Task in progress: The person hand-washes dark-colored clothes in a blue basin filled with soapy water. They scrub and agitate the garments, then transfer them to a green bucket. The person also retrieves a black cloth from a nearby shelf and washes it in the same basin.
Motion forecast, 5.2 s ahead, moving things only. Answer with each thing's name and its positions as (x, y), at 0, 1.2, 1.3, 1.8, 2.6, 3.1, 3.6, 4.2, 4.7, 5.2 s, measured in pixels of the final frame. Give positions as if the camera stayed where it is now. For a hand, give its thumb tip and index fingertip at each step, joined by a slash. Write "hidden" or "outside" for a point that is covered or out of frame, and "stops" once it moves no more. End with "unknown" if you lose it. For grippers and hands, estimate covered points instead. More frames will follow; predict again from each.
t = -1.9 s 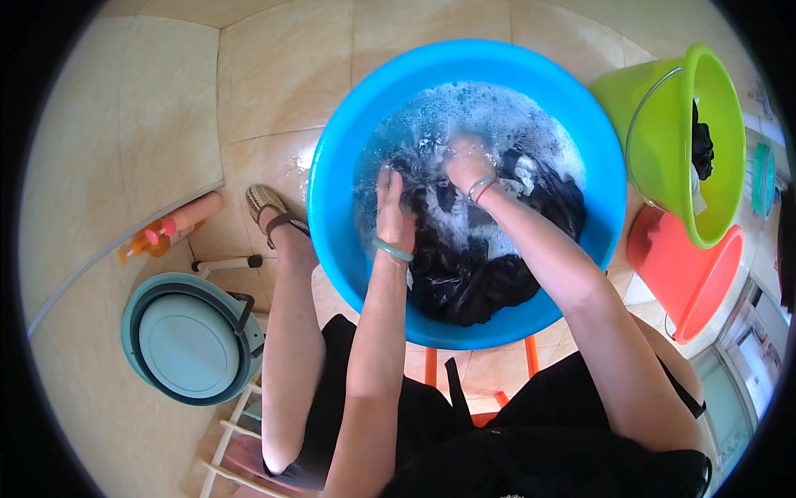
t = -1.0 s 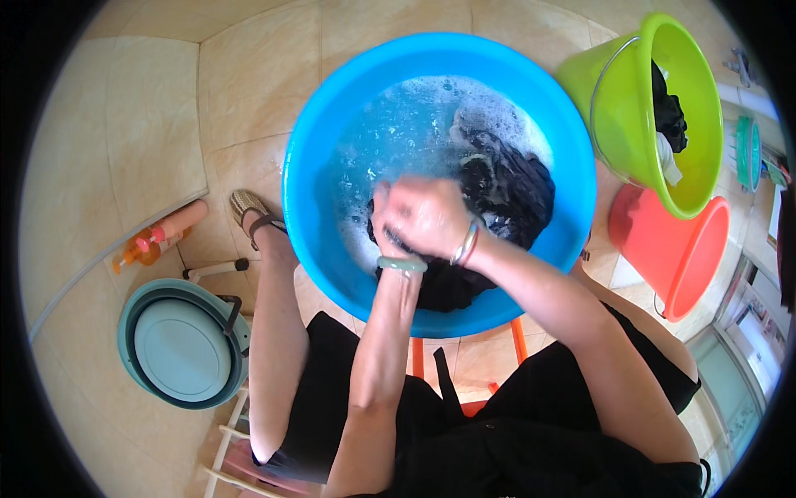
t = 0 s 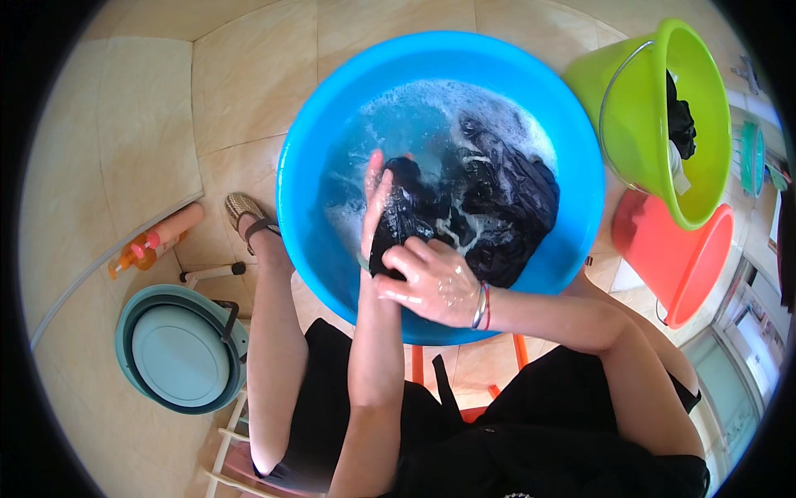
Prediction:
black garment with white trim: (408, 212) (402, 182) (401, 163) (428, 211) (429, 229) (445, 255) (409, 183) (410, 151) (426, 160) (449, 266)
left hand: (375, 175)/(377, 154) (368, 170)/(356, 162) (366, 164)/(370, 153) (384, 177)/(406, 157) (393, 237)/(381, 197) (395, 243)/(353, 239) (372, 188)/(351, 153) (414, 199)/(404, 169) (427, 172)/(403, 135) (412, 178)/(464, 175)
right hand: (394, 291)/(393, 285) (412, 158)/(421, 140) (408, 140)/(422, 133) (382, 302)/(393, 285) (469, 234)/(465, 193) (496, 263)/(514, 210) (436, 179)/(453, 159) (420, 172)/(416, 141) (437, 147)/(426, 115) (467, 371)/(438, 391)

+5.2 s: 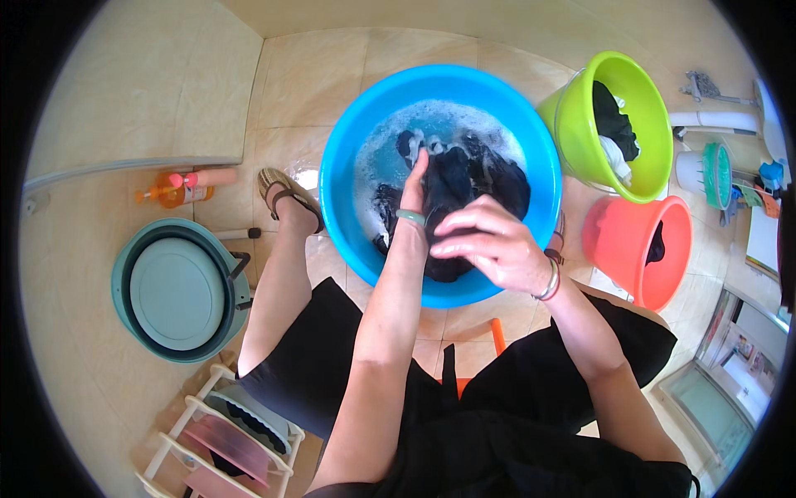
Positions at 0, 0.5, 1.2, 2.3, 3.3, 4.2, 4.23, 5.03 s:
black garment with white trim: (448, 193) (480, 212) (475, 220) (463, 229) (509, 248) (494, 211) (492, 206) (574, 143)
left hand: (425, 151)/(460, 155) (457, 217)/(479, 203) (487, 220)/(456, 186) (449, 209)/(440, 190) (507, 293)/(526, 296) (485, 266)/(503, 264) (479, 246)/(493, 242) (552, 102)/(567, 104)
right hand: (461, 252)/(441, 249) (511, 166)/(487, 162) (488, 179)/(480, 148) (481, 192)/(477, 180) (467, 165)/(472, 192) (474, 161)/(470, 181) (484, 157)/(476, 175) (610, 136)/(585, 118)

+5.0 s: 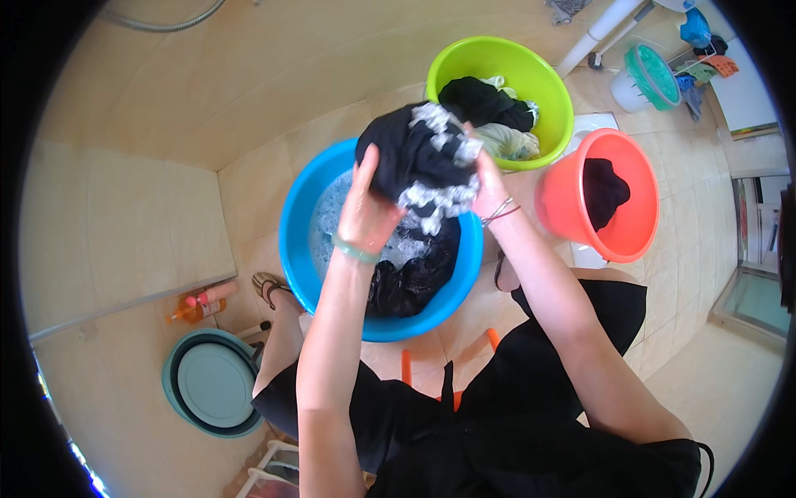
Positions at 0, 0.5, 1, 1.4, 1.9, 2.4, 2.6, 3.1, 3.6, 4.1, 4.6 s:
black garment with white trim: (419, 162) (483, 101) stops
black cloth: outside outside outside outside outside outside outside outside (329, 497) outside outside
left hand: (367, 150)/(392, 137) (456, 105)/(450, 94) (278, 206)/(309, 166) (207, 461)/(193, 434) outside outside outside outside outside outside outside
right hand: (460, 130)/(435, 128) (495, 111)/(498, 96) (442, 139)/(372, 133) (193, 387)/(179, 402) outside outside/(290, 497) outside (310, 497)/(314, 494) (312, 492)/(315, 488) outside outside

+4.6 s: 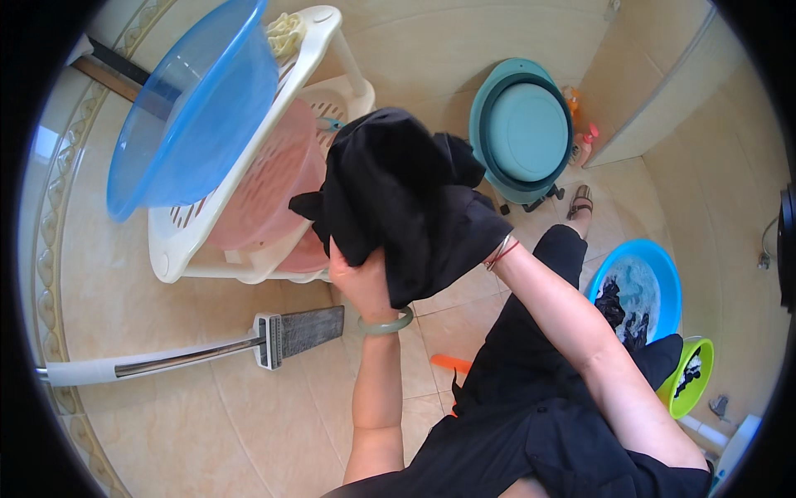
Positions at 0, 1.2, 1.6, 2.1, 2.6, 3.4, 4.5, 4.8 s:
black cloth: (404, 199) (665, 328) (631, 315) stops
large black garment: (378, 222) (378, 222) (378, 222) (378, 222) (378, 222) (378, 222) (396, 245) (417, 281)
left hand: (383, 236)/(357, 213) (658, 306)/(653, 293) (634, 271)/(627, 258) (366, 228)/(378, 218) (344, 236)/(345, 227) (367, 260)/(361, 261) (418, 299)/(444, 295) (373, 252)/(401, 241)
right hand: (448, 202)/(423, 193) (667, 335)/(659, 319) (635, 307)/(616, 303) (471, 181)/(425, 198) (398, 168)/(367, 189) (422, 221)/(420, 237) (417, 255)/(411, 250) (470, 308)/(450, 299)

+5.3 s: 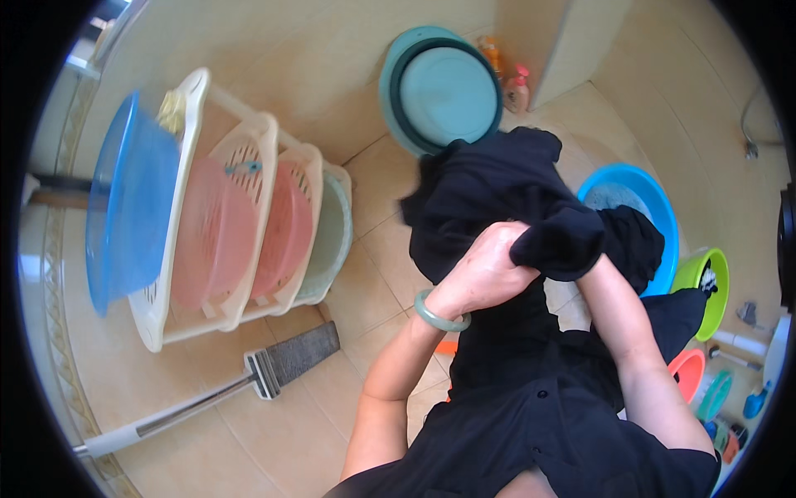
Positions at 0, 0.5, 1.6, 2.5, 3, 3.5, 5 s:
large black garment: (498, 199) (695, 215) (606, 242) (614, 237) (617, 243) (604, 255) (620, 204)
left hand: (535, 265)/(536, 252) (664, 215)/(669, 200) (601, 236)/(602, 225) (610, 199)/(610, 198) (597, 226)/(590, 227) (606, 243)/(592, 241) (615, 244)/(619, 228)
right hand: (529, 188)/(501, 181) (696, 230)/(680, 215) (597, 247)/(604, 234) (620, 222)/(618, 226) (608, 272)/(612, 257) (633, 258)/(623, 269) (627, 240)/(640, 230)

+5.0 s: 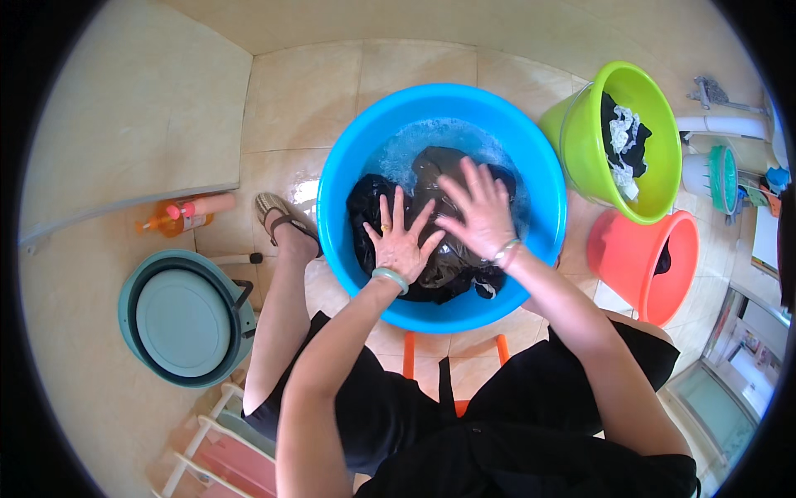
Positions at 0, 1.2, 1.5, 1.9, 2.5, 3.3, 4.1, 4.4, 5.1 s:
large black garment: (379, 224) (408, 250) (421, 248) (431, 300) stops
olive-brown garment: (445, 212) (460, 197) (491, 221) (461, 216) (434, 235) (406, 216) (418, 250) (418, 251) (442, 259)
dark garment with white drawstring: (488, 280) (488, 280) (488, 280) (488, 280) (488, 280) (488, 280) (489, 196) (509, 227) (516, 250)
left hand: (439, 235)/(429, 203) (439, 247)/(435, 242) (451, 268)/(443, 242) (398, 202)/(407, 199) (402, 229)/(350, 213) (331, 197)/(334, 192) (419, 292)/(424, 282) (408, 280)/(413, 275) (402, 250)/(418, 244)
right hand: (448, 218)/(455, 180) (476, 171)/(481, 177) (512, 206)/(518, 212) (502, 210)/(507, 190) (489, 214)/(503, 202) (475, 166)/(489, 176) (478, 231)/(486, 233) (532, 230)/(540, 235) (473, 299)/(478, 238)

